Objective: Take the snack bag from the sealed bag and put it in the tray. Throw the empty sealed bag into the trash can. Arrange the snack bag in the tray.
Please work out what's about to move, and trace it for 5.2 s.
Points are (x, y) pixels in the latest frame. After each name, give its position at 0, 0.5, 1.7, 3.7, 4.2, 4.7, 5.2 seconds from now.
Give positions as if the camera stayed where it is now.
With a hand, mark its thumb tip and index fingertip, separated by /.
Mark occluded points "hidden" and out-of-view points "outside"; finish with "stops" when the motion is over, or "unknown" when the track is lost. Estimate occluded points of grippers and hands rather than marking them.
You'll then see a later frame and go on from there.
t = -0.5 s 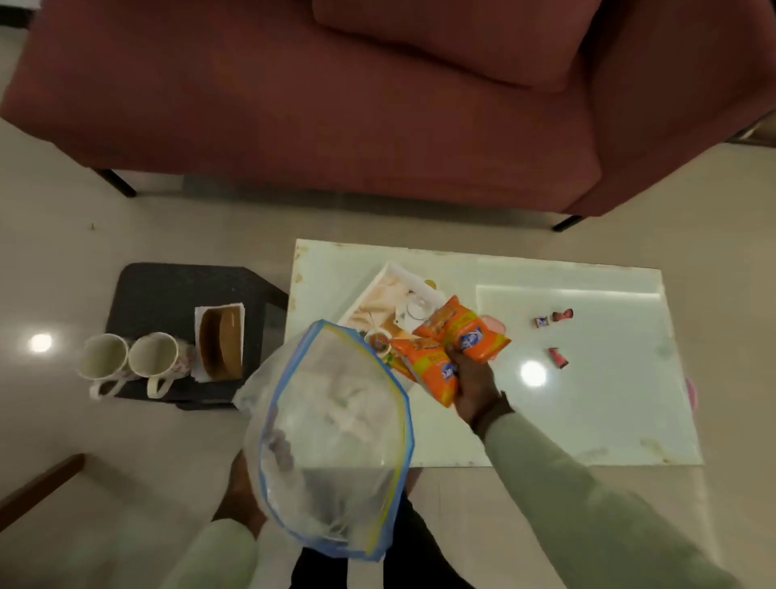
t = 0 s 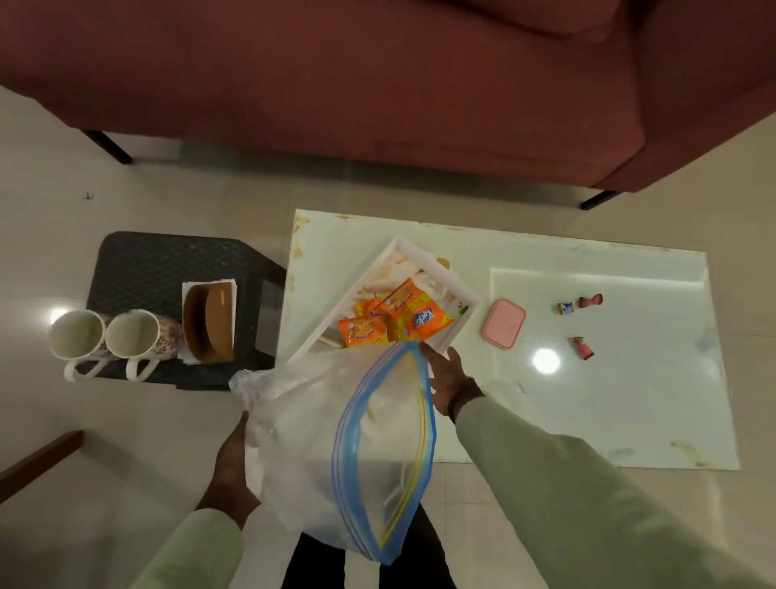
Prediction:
clear zip bag with blue seal: hidden (458, 502) outside (669, 385) (669, 385) (669, 385) hidden

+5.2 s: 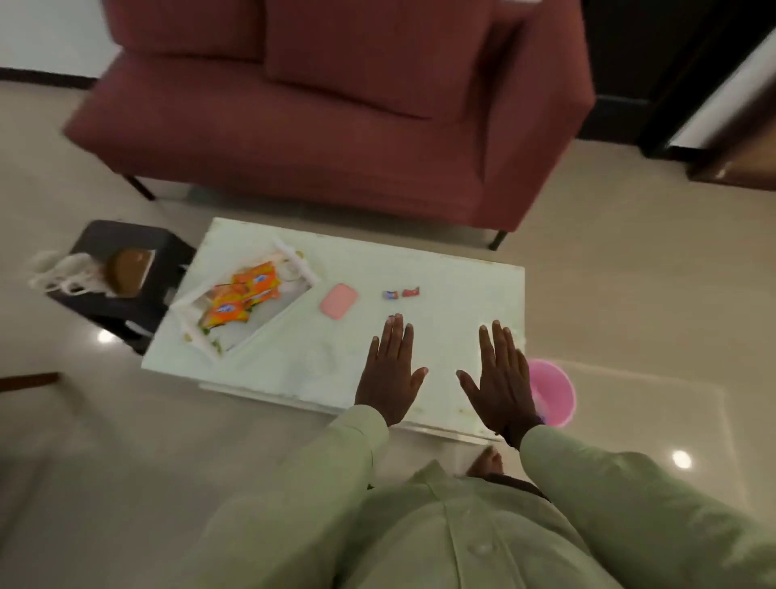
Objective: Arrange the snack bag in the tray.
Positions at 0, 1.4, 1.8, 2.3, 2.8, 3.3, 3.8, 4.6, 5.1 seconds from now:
orange Kurkure snack packet: (257, 282) (257, 282) (257, 282) (273, 276) (298, 277) stops
orange Kurkure snack packet: (246, 277) (246, 277) (246, 277) (246, 277) (246, 277) (246, 277) (255, 280) (245, 251) (281, 255)
left hand: (423, 367)/(406, 326) (177, 281)/(186, 270) (230, 261)/(241, 265) (253, 278)/(253, 279) (285, 291)/(284, 298) (277, 291)/(277, 298) (239, 270)/(246, 264) (254, 237)/(265, 239) (265, 252)/(275, 240)
right hand: (462, 371)/(488, 328) (226, 281)/(254, 286) (252, 281)/(268, 292) (290, 271)/(284, 272) (311, 258)/(312, 261) (302, 257)/(316, 248) (257, 294)/(270, 295) (254, 261)/(259, 259) (278, 268)/(275, 269)

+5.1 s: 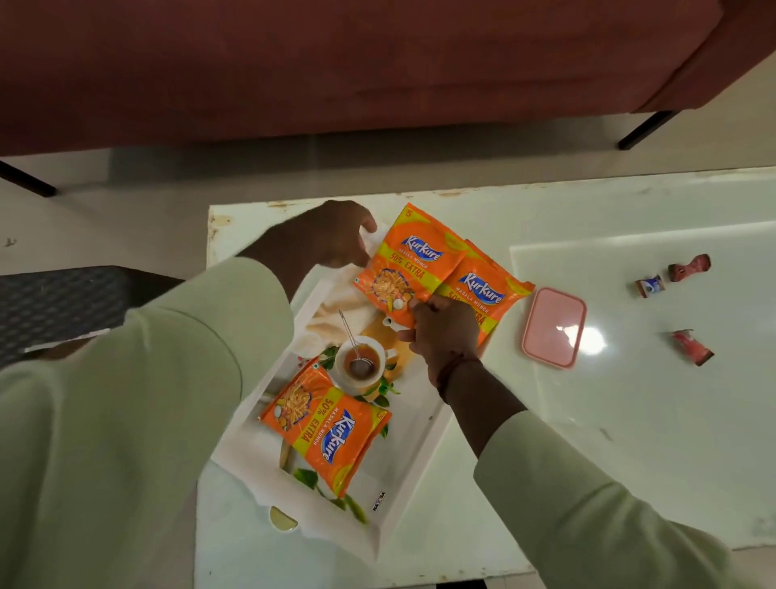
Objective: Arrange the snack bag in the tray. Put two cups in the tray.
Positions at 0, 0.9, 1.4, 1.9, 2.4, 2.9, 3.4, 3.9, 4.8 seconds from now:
orange Kurkure snack packet: (410, 264) (393, 248) stops
orange Kurkure snack packet: (325, 424) (338, 424) (393, 328) (403, 312) stops
left hand: (370, 267)/(373, 230) (298, 397)/(300, 389) (373, 368)/(377, 377) (355, 378)/(347, 355) (366, 415)/(362, 355) outside/(204, 566) outside outside outside
right hand: (412, 296)/(406, 301) (336, 460)/(346, 473) (433, 286)/(425, 294) (420, 336)/(429, 304) (382, 407)/(397, 349) outside/(422, 563) outside outside outside

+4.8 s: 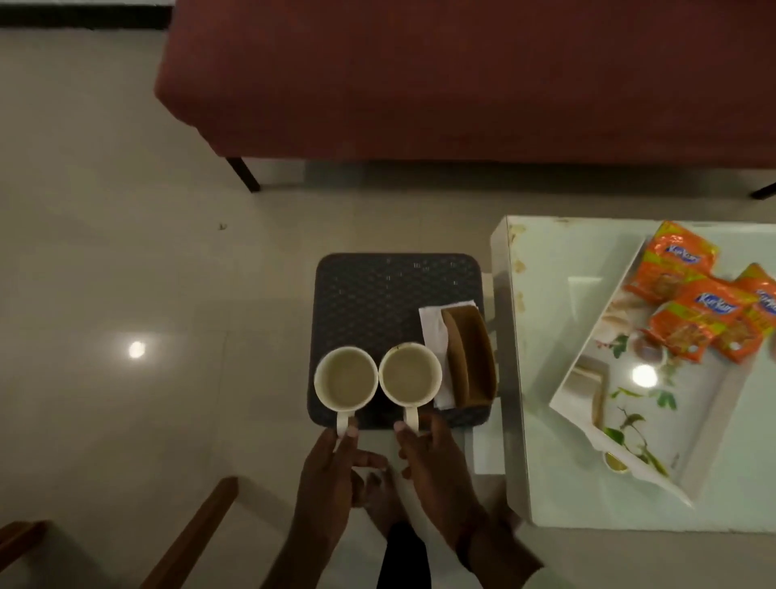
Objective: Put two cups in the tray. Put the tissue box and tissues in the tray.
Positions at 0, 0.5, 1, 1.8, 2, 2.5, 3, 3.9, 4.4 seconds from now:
white mug with red floral pattern: (346, 379) (329, 402) (673, 372) (666, 331) stops
white mug with red floral pattern: (410, 374) (432, 395) (767, 403) (744, 366) stops
brown tissue holder: (469, 356) (469, 356) (469, 356) (469, 356) (469, 356) (469, 356) (469, 356) (564, 365) (641, 413)
left hand: (354, 424)/(363, 432) (336, 470)/(358, 500) (666, 450)/(664, 490) (643, 367)/(650, 390) (646, 367)/(655, 381) (652, 386)/(649, 361) (435, 330)/(457, 295) (527, 332)/(542, 326) (622, 404)/(619, 398)
right hand: (397, 421)/(402, 414) (424, 458)/(420, 477) (759, 464)/(745, 511) (728, 395)/(691, 400) (725, 396)/(694, 400) (693, 416)/(717, 401) (460, 401)/(514, 365) (570, 403)/(600, 378) (683, 450)/(703, 418)

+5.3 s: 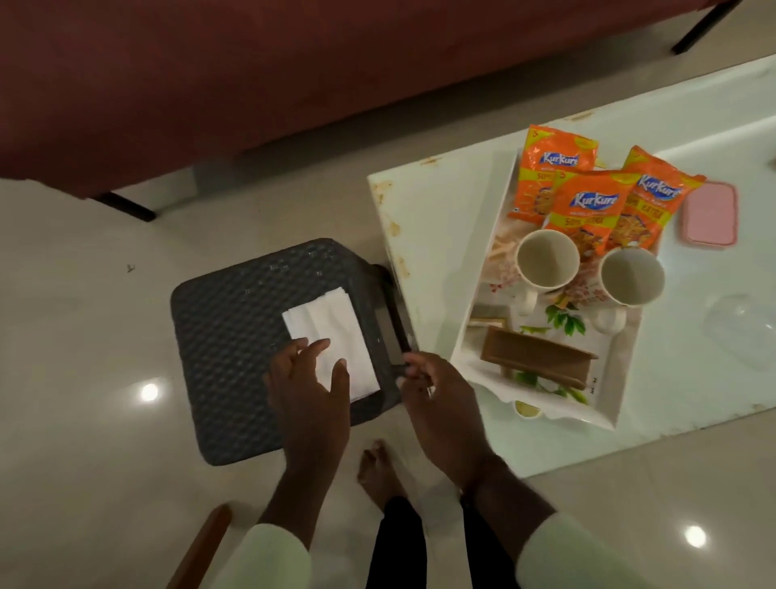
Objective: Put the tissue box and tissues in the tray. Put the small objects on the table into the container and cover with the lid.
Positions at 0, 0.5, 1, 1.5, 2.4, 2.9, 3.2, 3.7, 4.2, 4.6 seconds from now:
orange Kurkure snack packet: (651, 200) (651, 200) (651, 200) (651, 200) (651, 200) (651, 200) (651, 200) (651, 200) (680, 207) (725, 247)
orange Kurkure snack packet: (553, 171) (553, 171) (553, 171) (553, 171) (553, 171) (553, 171) (553, 171) (553, 171) (572, 163) (657, 156)
orange Kurkure snack packet: (588, 213) (588, 213) (588, 213) (588, 213) (588, 213) (588, 213) (588, 213) (588, 213) (603, 213) (653, 210)
white mug with red floral pattern: (546, 261) (546, 261) (546, 261) (546, 261) (546, 261) (546, 261) (546, 261) (546, 261) (546, 251) (576, 201)
brown tissue holder: (537, 357) (537, 357) (537, 357) (537, 357) (537, 357) (537, 357) (537, 357) (537, 357) (530, 351) (495, 293)
stack of white tissues: (332, 342) (341, 336) (410, 375) (536, 432) (542, 360) (551, 361) (551, 361) (551, 361) (538, 356) (501, 298)
white printed serving tray: (564, 294) (564, 294) (564, 294) (564, 294) (564, 294) (564, 294) (564, 294) (564, 294) (563, 289) (582, 258)
left hand: (340, 359)/(320, 342) (345, 354)/(313, 340) (413, 399)/(401, 363) (544, 412)/(525, 393) (501, 318)/(487, 328) (479, 364)/(458, 365) (512, 415)/(480, 419) (517, 421)/(507, 410) (504, 399)/(495, 393) (442, 311)/(437, 309)
right hand: (401, 376)/(402, 350) (350, 364)/(360, 381) (448, 420)/(447, 385) (617, 454)/(593, 416) (599, 367)/(609, 368) (699, 349)/(696, 346) (738, 159)/(729, 160) (623, 148)/(607, 151) (619, 158)/(611, 162) (698, 192)/(690, 194)

